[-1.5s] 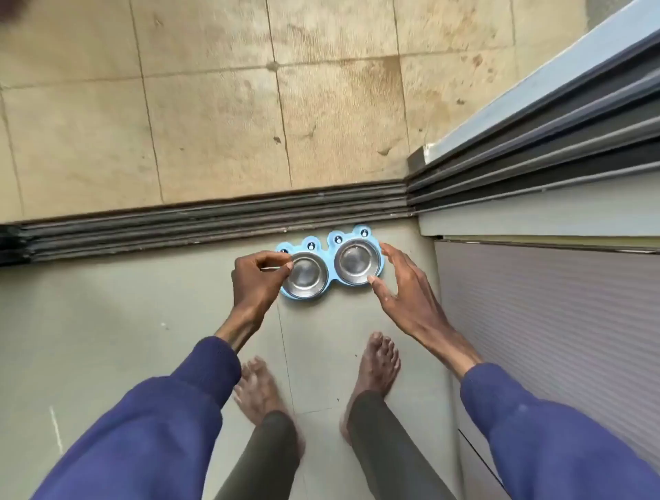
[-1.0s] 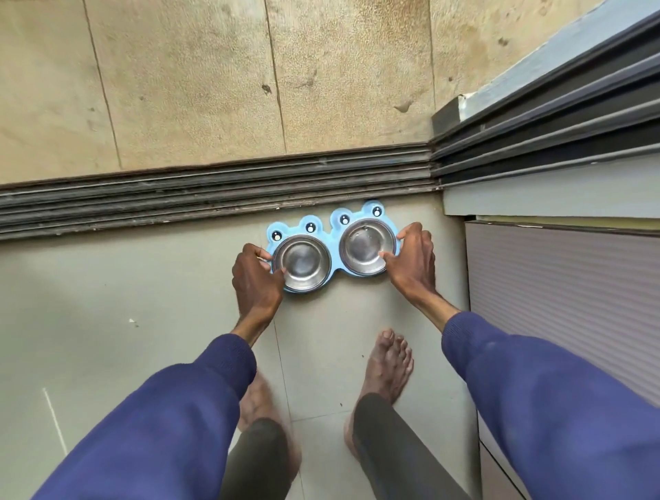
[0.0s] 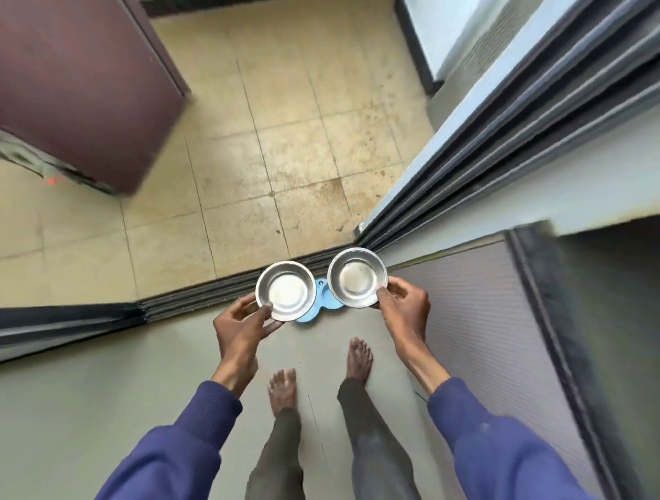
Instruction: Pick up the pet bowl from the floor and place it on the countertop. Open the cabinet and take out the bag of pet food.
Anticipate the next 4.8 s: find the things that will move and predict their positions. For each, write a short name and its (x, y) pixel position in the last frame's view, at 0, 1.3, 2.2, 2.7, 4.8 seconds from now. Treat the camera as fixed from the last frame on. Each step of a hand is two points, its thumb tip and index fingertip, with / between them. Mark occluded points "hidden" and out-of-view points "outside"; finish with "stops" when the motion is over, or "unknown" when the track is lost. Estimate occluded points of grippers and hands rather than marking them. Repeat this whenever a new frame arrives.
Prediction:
small steel pet bowl: (286, 291) outside outside outside hidden
small steel pet bowl: (357, 277) outside outside outside hidden
left hand: (272, 307)/(263, 297) outside outside outside unknown
right hand: (379, 290)/(374, 284) outside outside outside unknown

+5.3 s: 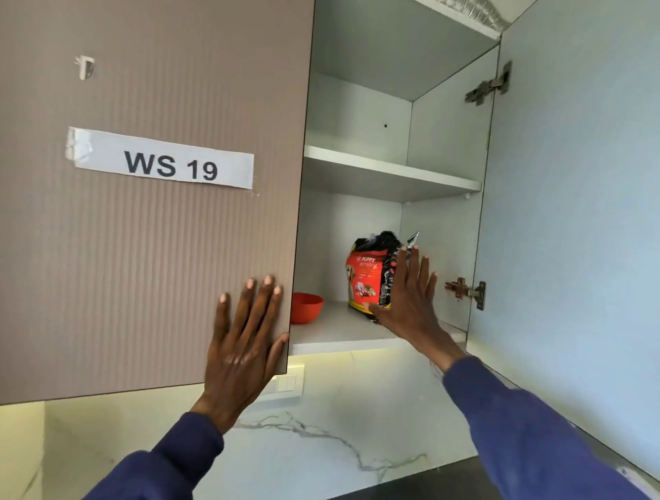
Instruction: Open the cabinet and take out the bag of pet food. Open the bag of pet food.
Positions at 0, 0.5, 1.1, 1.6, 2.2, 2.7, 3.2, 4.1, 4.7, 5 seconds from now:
red and black pet food bag: (375, 275) (379, 278) (386, 286) (401, 327) outside outside outside outside stops
left hand: (278, 329)/(270, 288) (279, 328)/(269, 287) (284, 329)/(271, 288) (325, 321)/(324, 309) outside outside outside outside outside outside
right hand: (362, 307)/(405, 252) (368, 280)/(395, 268) (382, 288)/(392, 271) (408, 337)/(412, 313) outside outside outside outside outside outside

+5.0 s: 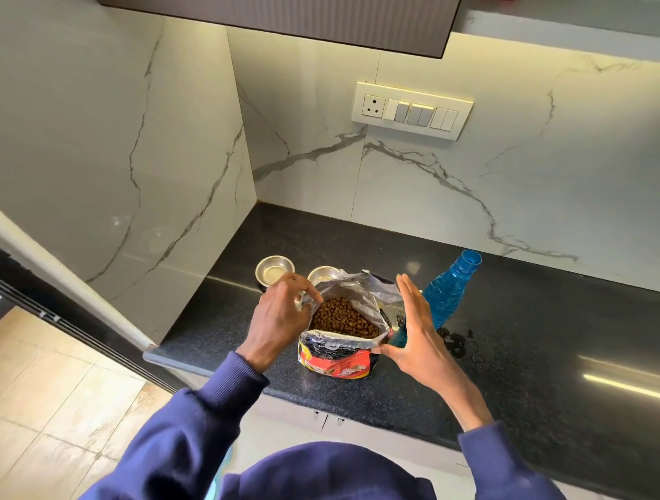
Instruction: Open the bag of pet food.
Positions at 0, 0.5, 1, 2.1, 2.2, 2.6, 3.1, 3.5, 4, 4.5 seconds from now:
left hand: (313, 305)/(321, 298) (298, 309)/(310, 280) (308, 312)/(315, 273) (300, 298)/(317, 297) (300, 307)/(319, 300) (302, 292)/(300, 310) (297, 312)/(306, 316) (290, 321)/(301, 314) (290, 313)/(312, 312) (332, 308)/(322, 304)
right hand: (371, 346)/(402, 276) (363, 337)/(365, 315) (368, 334)/(383, 299) (356, 254)/(357, 253) (354, 261)/(360, 257) (384, 309)/(401, 338) (368, 343)/(364, 340) (366, 352)/(368, 336) (380, 341)/(369, 326) (379, 328)/(378, 322)

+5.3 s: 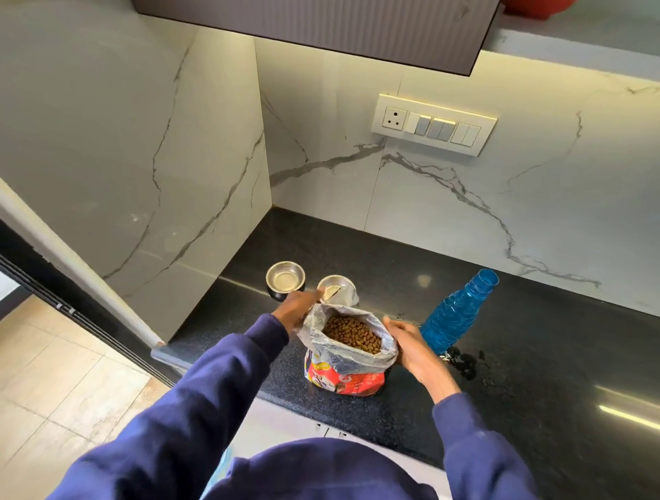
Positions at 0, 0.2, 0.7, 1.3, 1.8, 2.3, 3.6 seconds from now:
left hand: (324, 292)/(323, 303) (335, 313)/(331, 299) (323, 329)/(332, 308) (337, 359)/(339, 317) (331, 353)/(350, 310) (339, 338)/(362, 312) (335, 276)/(340, 267)
right hand: (382, 319)/(379, 327) (376, 327)/(379, 333) (387, 345)/(387, 338) (387, 360)/(385, 345) (400, 342)/(398, 335) (382, 333)/(381, 319) (409, 305)/(404, 290)

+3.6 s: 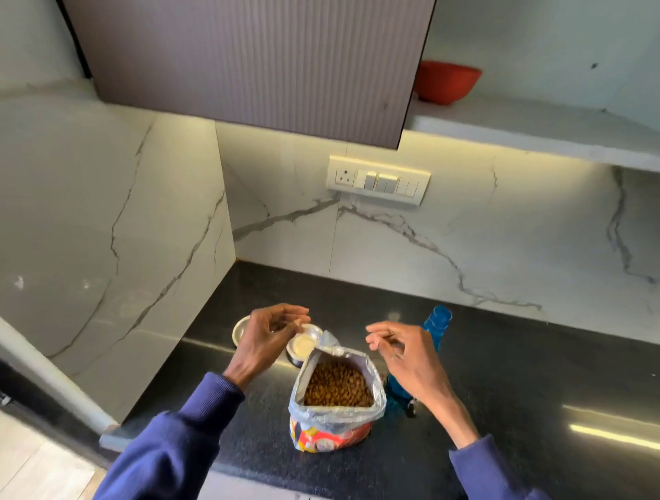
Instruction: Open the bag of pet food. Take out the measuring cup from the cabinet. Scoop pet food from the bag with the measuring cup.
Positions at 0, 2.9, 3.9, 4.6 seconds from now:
red plastic measuring cup: (445, 81) hidden (336, 371) (350, 364)

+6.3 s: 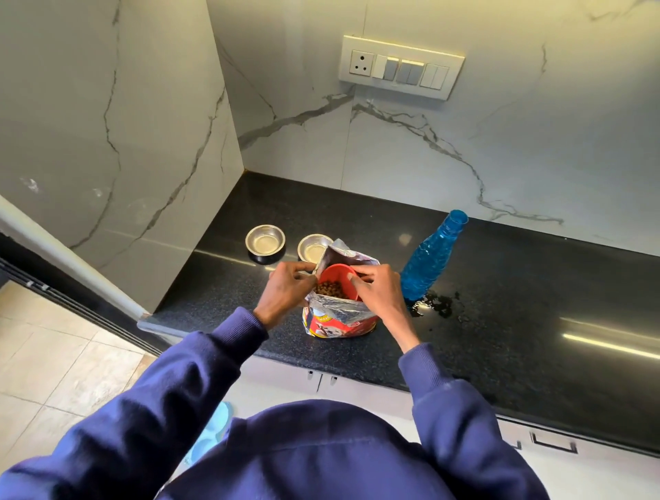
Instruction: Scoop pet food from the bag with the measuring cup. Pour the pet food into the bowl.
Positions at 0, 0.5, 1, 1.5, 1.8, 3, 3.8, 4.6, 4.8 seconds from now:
small steel pet bowl: (265, 242) (265, 242) (265, 242) (264, 241) (267, 243) (253, 241) (251, 241) (254, 235) (256, 234)
red plastic measuring cup: (338, 285) (353, 271) (351, 250) (300, 212) (289, 211) (262, 221) (259, 215) (259, 205) (259, 204)
left hand: (317, 278)/(321, 271) (313, 278)/(316, 273) (299, 270)/(302, 274) (250, 249)/(247, 246) (256, 240)/(249, 246) (233, 246)/(236, 239) (229, 246)/(233, 240) (232, 239)/(235, 232) (233, 237)/(236, 231)
right hand: (349, 275)/(352, 265) (373, 260)/(376, 249) (371, 245)/(370, 239) (314, 210)/(316, 204) (303, 208)/(305, 203) (266, 213)/(274, 195) (260, 210)/(271, 185) (262, 204)/(269, 176) (259, 203)/(267, 174)

